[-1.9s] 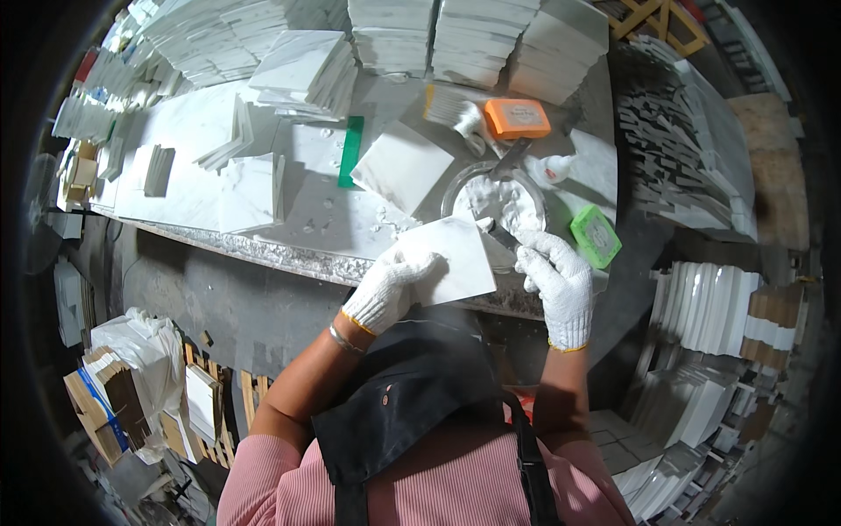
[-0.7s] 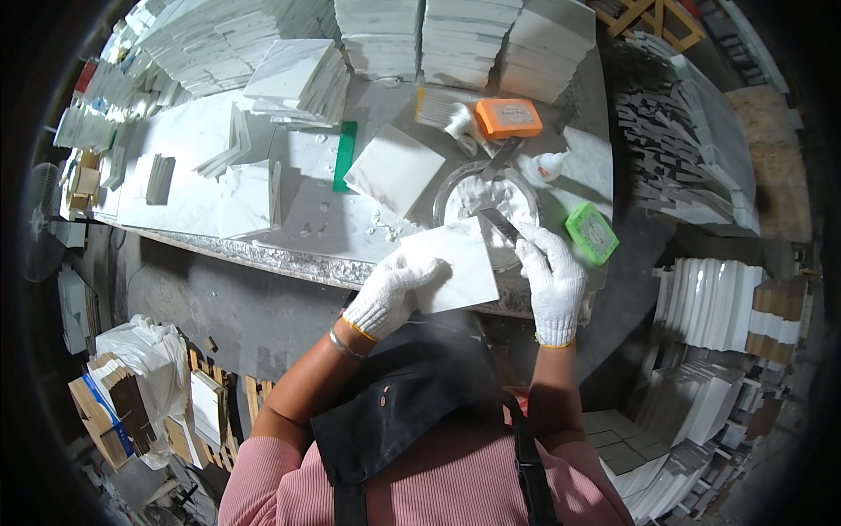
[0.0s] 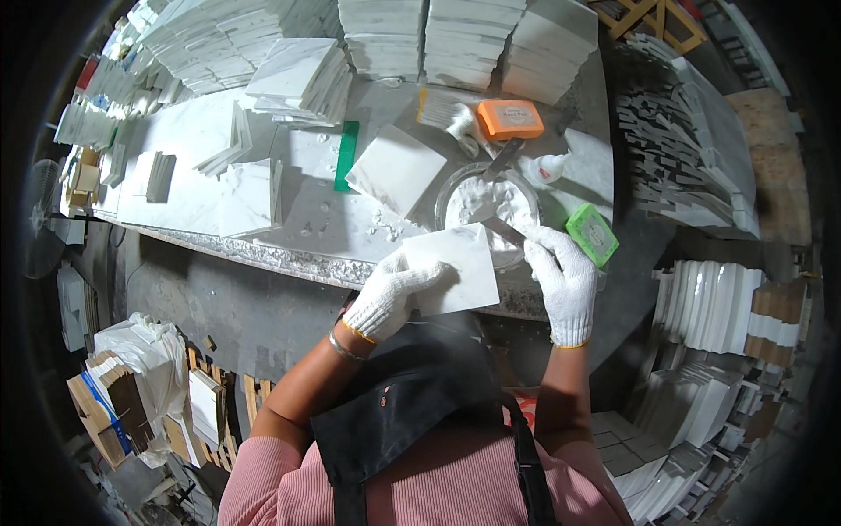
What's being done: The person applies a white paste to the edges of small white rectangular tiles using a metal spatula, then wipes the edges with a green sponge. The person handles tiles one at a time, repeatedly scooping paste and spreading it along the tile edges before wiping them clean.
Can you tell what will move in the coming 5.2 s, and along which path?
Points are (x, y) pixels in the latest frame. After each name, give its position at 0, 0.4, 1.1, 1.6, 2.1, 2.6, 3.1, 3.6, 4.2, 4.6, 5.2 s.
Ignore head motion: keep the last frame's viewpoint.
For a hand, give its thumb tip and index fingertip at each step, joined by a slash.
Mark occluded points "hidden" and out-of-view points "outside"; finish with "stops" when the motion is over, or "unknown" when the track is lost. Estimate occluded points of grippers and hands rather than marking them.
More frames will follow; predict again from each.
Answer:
small translucent glue bottle: (545, 168) (545, 168) (545, 168) (545, 168) (545, 168) (545, 168) (545, 168) (564, 174) (543, 255) (537, 258) (533, 253)
right hand: (534, 248)/(531, 229) (526, 238)/(521, 223) (531, 254)/(526, 237) (538, 255)/(535, 236) (528, 254)/(529, 241) (538, 244)/(537, 226) (551, 221)/(566, 201) (551, 178)/(559, 169) (534, 267)/(538, 239) (529, 270)/(533, 246) (527, 267)/(532, 240)

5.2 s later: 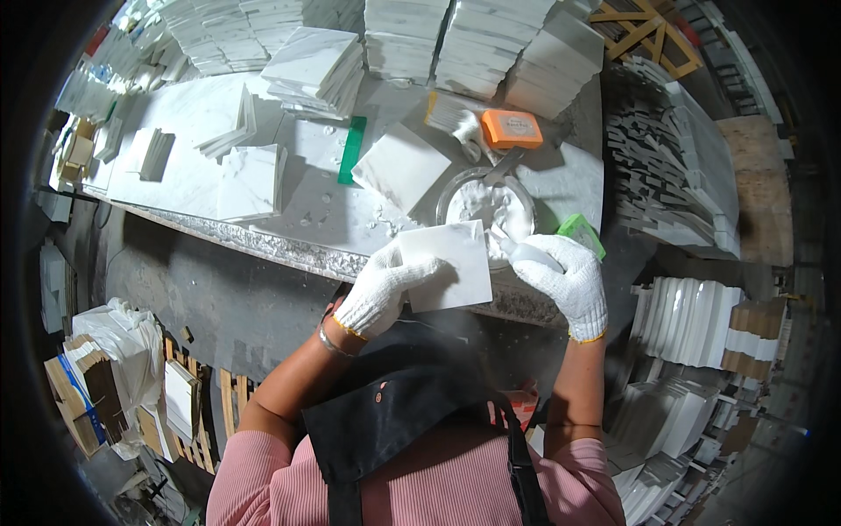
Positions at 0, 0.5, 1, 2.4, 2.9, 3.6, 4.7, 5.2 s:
white square marble tile: (444, 266) (445, 268) (446, 268) (446, 255) (457, 214) (441, 256) (455, 260) (455, 264)
flat metal spatula blade: (517, 244) (517, 244) (517, 244) (517, 244) (524, 244) (516, 228) (527, 223) (516, 239)
small translucent glue bottle: (530, 255) (530, 251) (529, 248) (557, 178) stops
left hand: (433, 264)/(444, 242) (435, 265)/(444, 242) (436, 266)/(445, 242) (433, 253)/(444, 233) (451, 225)/(442, 201) (426, 252)/(434, 231) (440, 251)/(450, 232) (442, 256)/(452, 240)
right hand: (522, 269)/(527, 244) (522, 265)/(527, 242) (520, 262)/(526, 239) (550, 190)/(558, 171) (524, 259)/(530, 244) (529, 237)/(521, 226) (543, 249)/(541, 229) (540, 256)/(534, 238)

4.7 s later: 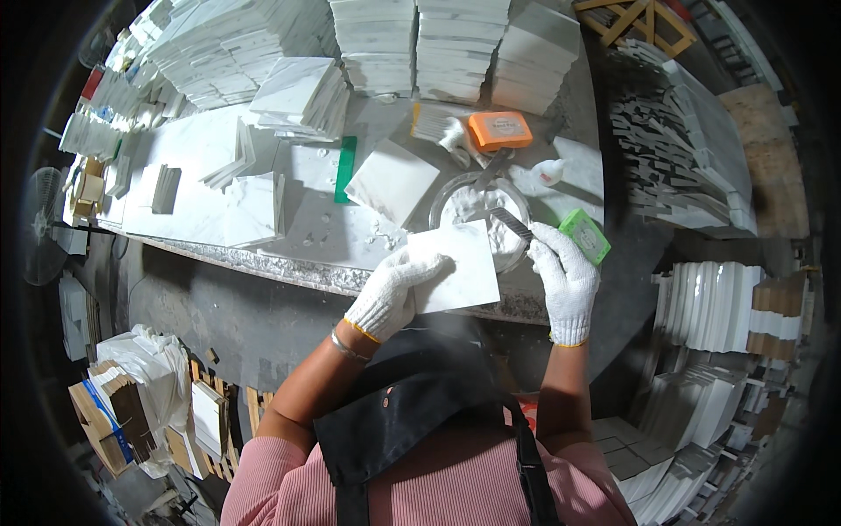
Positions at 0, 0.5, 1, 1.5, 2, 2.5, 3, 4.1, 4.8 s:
flat metal spatula blade: (514, 225) (506, 242) (517, 235) (515, 247) stops
small translucent glue bottle: (545, 174) (545, 174) (545, 174) (551, 173) (541, 233) (535, 258) (533, 261) (529, 250) (542, 244)
right hand: (540, 248)/(537, 228) (537, 256)/(530, 238) (540, 247)/(536, 233) (547, 180)/(566, 163) (536, 244)/(541, 224) (529, 271)/(533, 248) (529, 273)/(530, 252) (528, 264)/(532, 242) (540, 247)/(542, 228)

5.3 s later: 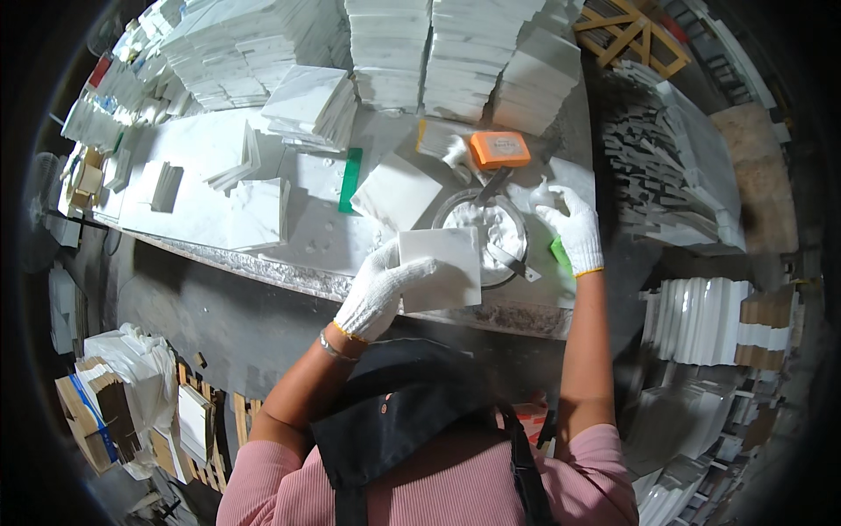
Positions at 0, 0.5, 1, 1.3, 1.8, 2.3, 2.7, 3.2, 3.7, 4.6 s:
white square marble tile: (440, 270) (439, 258) (439, 254) (439, 249) (431, 241) (436, 231) (408, 215) (378, 209) (379, 214) (387, 207)
flat metal spatula blade: (514, 263) (514, 263) (514, 263) (507, 260) (507, 256) (509, 224) (517, 247) (484, 222) (482, 229) (479, 241)
left hand: (430, 263)/(435, 244) (432, 249)/(438, 234) (431, 247)/(435, 232) (433, 242)/(436, 227) (430, 238)/(433, 224) (435, 230)/(424, 220) (404, 216)/(403, 194) (367, 200)/(363, 183) (363, 226)/(334, 181) (390, 245)/(363, 176)
right hand: (541, 208)/(550, 189) (548, 222)/(557, 202) (563, 221)/(585, 194) (520, 273)/(527, 253) (520, 259)/(515, 244) (532, 243)/(530, 225) (526, 267)/(529, 249) (513, 240)/(512, 229) (451, 309)/(445, 306) (502, 260)/(499, 252)

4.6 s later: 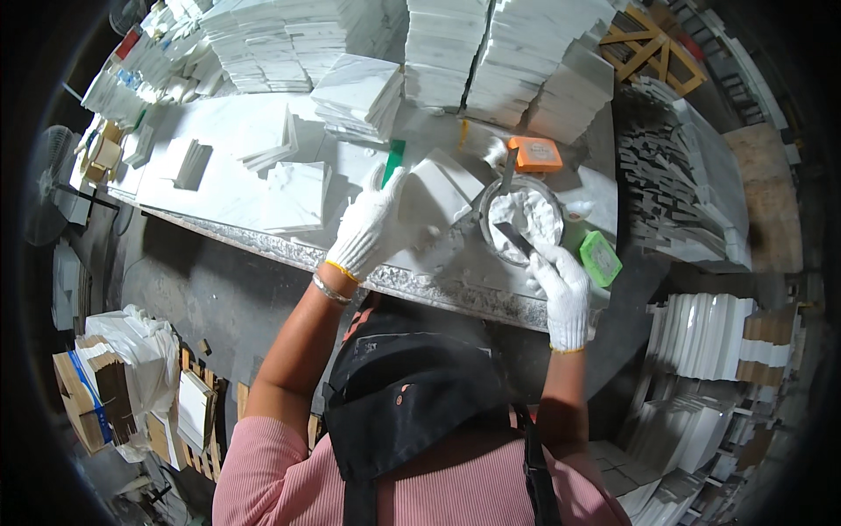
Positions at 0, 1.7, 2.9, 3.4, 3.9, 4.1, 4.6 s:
flat metal spatula blade: (515, 239) (465, 201) (451, 197) (460, 202) (461, 204) (424, 240) (418, 264)
left hand: (429, 237)/(407, 168) (427, 244)/(424, 165) (431, 240)/(422, 161) (438, 243)/(428, 159) (387, 236)/(360, 197) (415, 265)/(367, 208) (336, 298)/(322, 279)
right hand: (536, 259)/(532, 252) (484, 219)/(478, 199) (463, 215)/(461, 196) (471, 217)/(465, 195) (476, 231)/(473, 200) (449, 267)/(441, 225) (441, 291)/(441, 248)

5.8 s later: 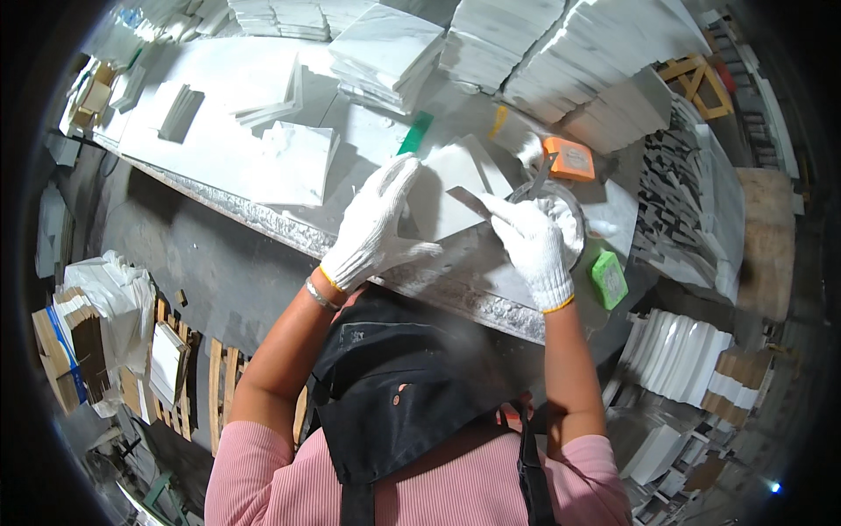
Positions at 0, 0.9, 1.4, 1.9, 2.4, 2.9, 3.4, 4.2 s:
white square marble tile: (444, 192) (446, 191) (448, 191) (443, 189) (452, 277) (441, 332) (443, 334) (428, 332)
flat metal spatula blade: (470, 203) (469, 194) (483, 247) (551, 250) (559, 270) stops
green sponge block: (607, 279) (607, 279) (607, 279) (607, 279) (607, 279) (607, 279) (605, 271) (490, 285)
left hand: (431, 245)/(416, 162) (434, 243)/(417, 164) (421, 215)/(385, 150) (420, 186)/(414, 169) (421, 291)/(418, 275) (430, 318)/(437, 299) (431, 312)/(438, 294) (417, 307)/(419, 288)
right hand: (498, 218)/(492, 198) (486, 218)/(475, 198) (503, 270)/(505, 243) (564, 264)/(571, 252) (470, 298)/(478, 265) (500, 282)/(484, 271) (597, 277)/(624, 254) (470, 317)/(497, 275)

